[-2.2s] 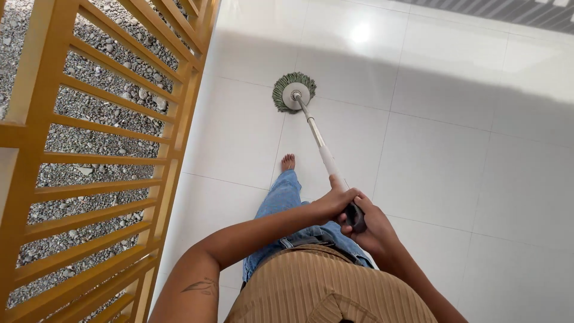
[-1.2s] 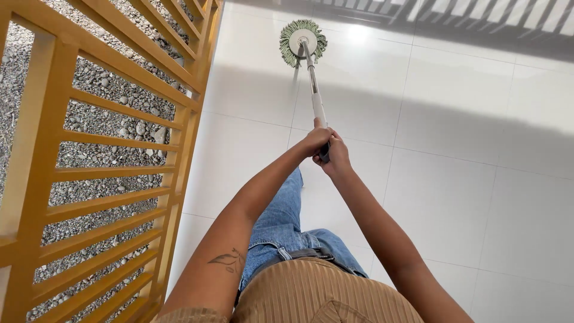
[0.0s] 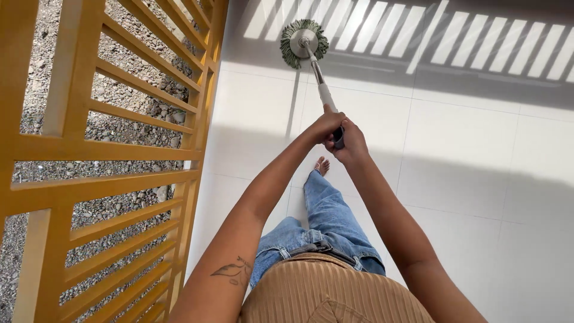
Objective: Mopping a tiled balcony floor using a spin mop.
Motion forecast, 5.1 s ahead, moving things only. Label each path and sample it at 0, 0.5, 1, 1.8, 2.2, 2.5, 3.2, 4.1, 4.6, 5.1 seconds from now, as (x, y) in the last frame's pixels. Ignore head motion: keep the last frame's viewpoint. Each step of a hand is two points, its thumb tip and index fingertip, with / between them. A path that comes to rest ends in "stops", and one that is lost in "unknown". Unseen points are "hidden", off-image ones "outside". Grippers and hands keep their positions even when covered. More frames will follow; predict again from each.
spin mop with green strands: (318, 75) (332, 59) outside outside outside (300, 26) (280, 34) (253, 73) (250, 99) (267, 97)
left hand: (346, 119)/(326, 109) (377, 118)/(350, 113) (344, 33)/(325, 29) (337, 19)/(324, 39) (328, 31)/(317, 47) (342, 90)/(330, 106) (306, 86)/(296, 95) (286, 128)/(282, 138) (294, 153)/(291, 167) (314, 159)/(293, 150)
right hand: (348, 140)/(341, 131) (369, 137)/(364, 132) (340, 46)/(339, 46) (339, 6)/(334, 9) (320, 15)/(315, 12) (342, 82)/(338, 82) (306, 91)/(303, 88) (285, 129)/(286, 124) (281, 156)/(282, 152) (310, 162)/(305, 159)

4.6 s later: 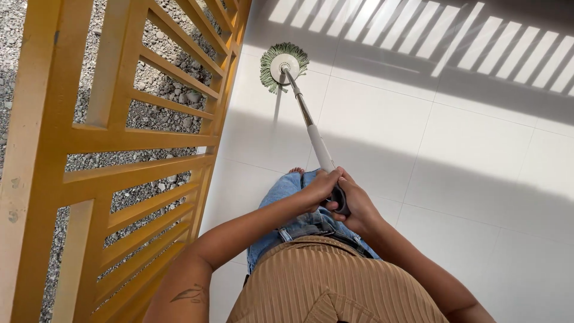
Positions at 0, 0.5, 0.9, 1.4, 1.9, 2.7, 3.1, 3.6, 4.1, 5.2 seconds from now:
spin mop with green strands: (304, 109) (315, 105) (368, 156) (375, 110) (381, 135) (421, 107) (456, 137) (484, 119) (511, 59) (538, 44)
left hand: (340, 167)/(330, 176) (355, 172)/(330, 158) (403, 248)/(364, 219) (378, 183)/(359, 165) (391, 222)/(367, 197) (411, 171)/(392, 155) (465, 206)/(438, 188) (487, 173)/(454, 159) (510, 120)/(479, 120) (555, 109)/(531, 101)
right hand: (341, 178)/(336, 169) (356, 177)/(348, 172) (398, 249)/(388, 245) (377, 184)/(372, 174) (390, 227)/(382, 217) (407, 178)/(408, 171) (486, 236)/(478, 224) (508, 202)/(501, 191) (519, 131)/(512, 125) (565, 124)/(550, 115)

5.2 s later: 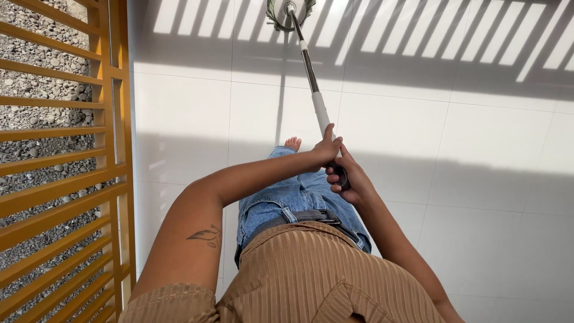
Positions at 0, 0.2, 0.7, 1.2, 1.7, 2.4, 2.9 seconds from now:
spin mop with green strands: (310, 72) (315, 96) (289, 22) (354, 138) (372, 153) (418, 188) (413, 84)
left hand: (341, 137)/(333, 124) (354, 161)/(344, 147) (314, 81)/(302, 66) (402, 218)/(372, 188) (408, 214)/(387, 188) (456, 260)/(429, 228) (432, 152)/(412, 125)
right hand: (335, 159)/(339, 143) (352, 186)/(355, 167) (305, 96)/(309, 85) (407, 235)/(396, 220) (414, 238)/(409, 225) (457, 280)/(448, 259) (415, 156)/(412, 149)

